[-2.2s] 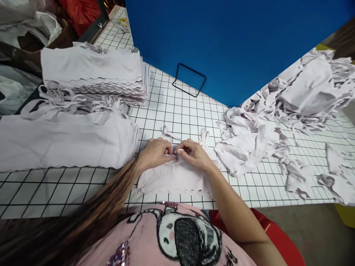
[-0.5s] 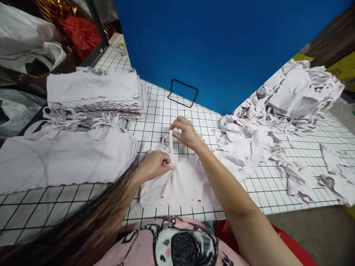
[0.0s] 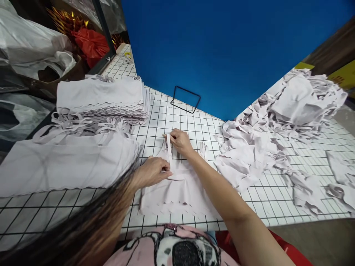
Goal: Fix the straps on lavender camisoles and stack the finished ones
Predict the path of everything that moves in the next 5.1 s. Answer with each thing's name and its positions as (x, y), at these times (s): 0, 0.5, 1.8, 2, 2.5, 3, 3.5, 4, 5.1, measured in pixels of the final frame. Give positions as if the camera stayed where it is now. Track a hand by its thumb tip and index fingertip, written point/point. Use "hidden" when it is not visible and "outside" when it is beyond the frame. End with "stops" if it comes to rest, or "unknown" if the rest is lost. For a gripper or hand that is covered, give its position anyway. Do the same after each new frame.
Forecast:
lavender camisole with scalloped hem: (176, 189) (187, 193) stops
lavender camisole with scalloped hem: (239, 164) (239, 164) (242, 172) (230, 168) (218, 160) (217, 162) (221, 170) (219, 167) (239, 160)
left hand: (173, 172)/(164, 177) (172, 175)/(175, 162) (278, 156)/(260, 160) (263, 140)/(246, 151) (240, 139)/(235, 145) (224, 134)/(227, 142) (246, 173)/(248, 157) unknown
right hand: (165, 133)/(171, 143) (193, 173)/(192, 157) (269, 166)/(263, 162) (282, 187)/(268, 179) (272, 156)/(245, 163) (266, 162)/(252, 170) (259, 153)/(246, 159) (258, 157)/(247, 162) (323, 141)/(291, 149)

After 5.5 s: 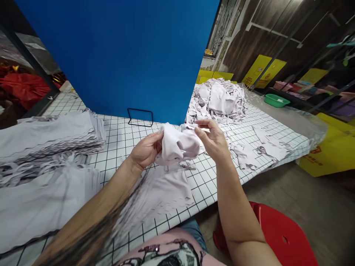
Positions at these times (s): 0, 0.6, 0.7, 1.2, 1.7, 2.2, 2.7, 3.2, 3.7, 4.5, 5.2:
lavender camisole with scalloped hem: (179, 145) (168, 132) (168, 134) (178, 152) (183, 147) (176, 159) (189, 159) (199, 164) (202, 162) hidden outside
left hand: (166, 131)/(170, 135) (168, 132)/(165, 109) (161, 134)/(156, 110) (178, 153)/(175, 137) (172, 147)/(170, 141) (159, 132)/(156, 144) (185, 156)/(188, 144) (160, 162)/(160, 165) (137, 153)/(140, 147) unknown
right hand: (195, 128)/(195, 124) (180, 136)/(175, 138) (189, 129)/(185, 135) (194, 111)/(191, 121) (203, 112)/(200, 122) (231, 120)/(235, 127) (203, 133)/(203, 139) (268, 123)/(252, 130) (271, 138)/(265, 146) unknown

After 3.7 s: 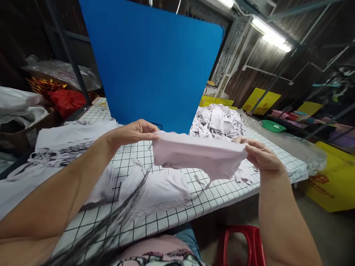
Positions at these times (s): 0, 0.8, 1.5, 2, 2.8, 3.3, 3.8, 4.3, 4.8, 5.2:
lavender camisole with scalloped hem: (199, 155) (215, 264) (241, 233) (217, 194) (206, 179) (195, 197) (185, 205) (181, 208) (164, 166) (178, 188)
left hand: (159, 144)/(161, 141) outside/(124, 253) (199, 241)/(190, 231) (212, 232)/(212, 226) (151, 195)/(151, 197) (165, 183)/(162, 176) (182, 188)/(180, 177) (176, 174)/(176, 176) (131, 109)/(134, 117) (141, 122)/(140, 132)
right hand: (244, 143)/(243, 150) (320, 219)/(285, 204) (311, 202)/(264, 182) (255, 175)/(232, 164) (252, 155)/(247, 149) (200, 166)/(196, 168) unknown

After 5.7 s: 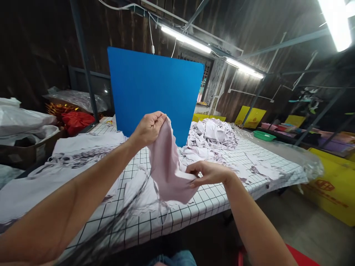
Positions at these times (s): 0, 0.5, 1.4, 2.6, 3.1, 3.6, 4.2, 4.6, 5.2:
lavender camisole with scalloped hem: (168, 168) (166, 149) (153, 141) (160, 136) (166, 146) (165, 124) (160, 185) (161, 189) (163, 190)
left hand: (167, 115)/(168, 125) (174, 103)/(174, 116) (153, 85)/(157, 99) (135, 104)/(136, 112) (139, 108)/(137, 117) (139, 99)/(138, 106) (128, 197)/(133, 195) (131, 209)/(136, 206) (168, 189)/(171, 184)
right hand: (192, 189)/(188, 182) (184, 168)/(181, 159) (164, 166)/(157, 170) (195, 145)/(190, 135) (210, 166)/(206, 155) (195, 122)/(199, 120) (195, 192)/(189, 190) (193, 189)/(188, 186) (179, 170)/(180, 172)

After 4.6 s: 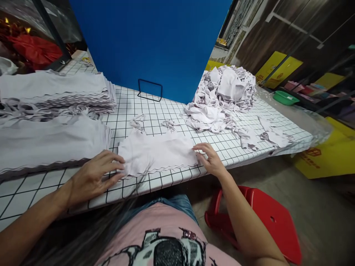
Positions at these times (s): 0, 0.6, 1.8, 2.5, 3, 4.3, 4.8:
left hand: (123, 172)/(129, 169) (167, 153)/(171, 146) (177, 144)/(180, 139) (177, 144)/(178, 138) (177, 144)/(178, 139) (171, 135)/(170, 136) (174, 135)/(172, 140)
right hand: (196, 154)/(190, 150) (181, 131)/(182, 133) (171, 126)/(174, 125) (176, 134)/(181, 138) (180, 139)/(183, 143) (179, 138)/(182, 139) (172, 134)/(174, 137)

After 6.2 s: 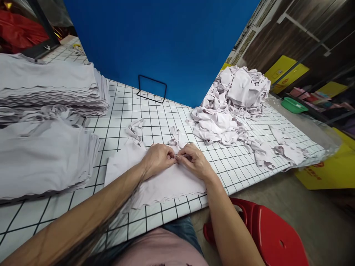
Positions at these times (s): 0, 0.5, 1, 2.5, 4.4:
left hand: (178, 159)/(173, 163) (177, 160)/(174, 162) (174, 159)/(172, 163) (178, 160)/(177, 156) (138, 164)/(145, 156)
right hand: (178, 157)/(178, 160) (179, 155)/(179, 157) (177, 157)/(175, 157) (183, 128)/(181, 126) (129, 144)/(134, 146)

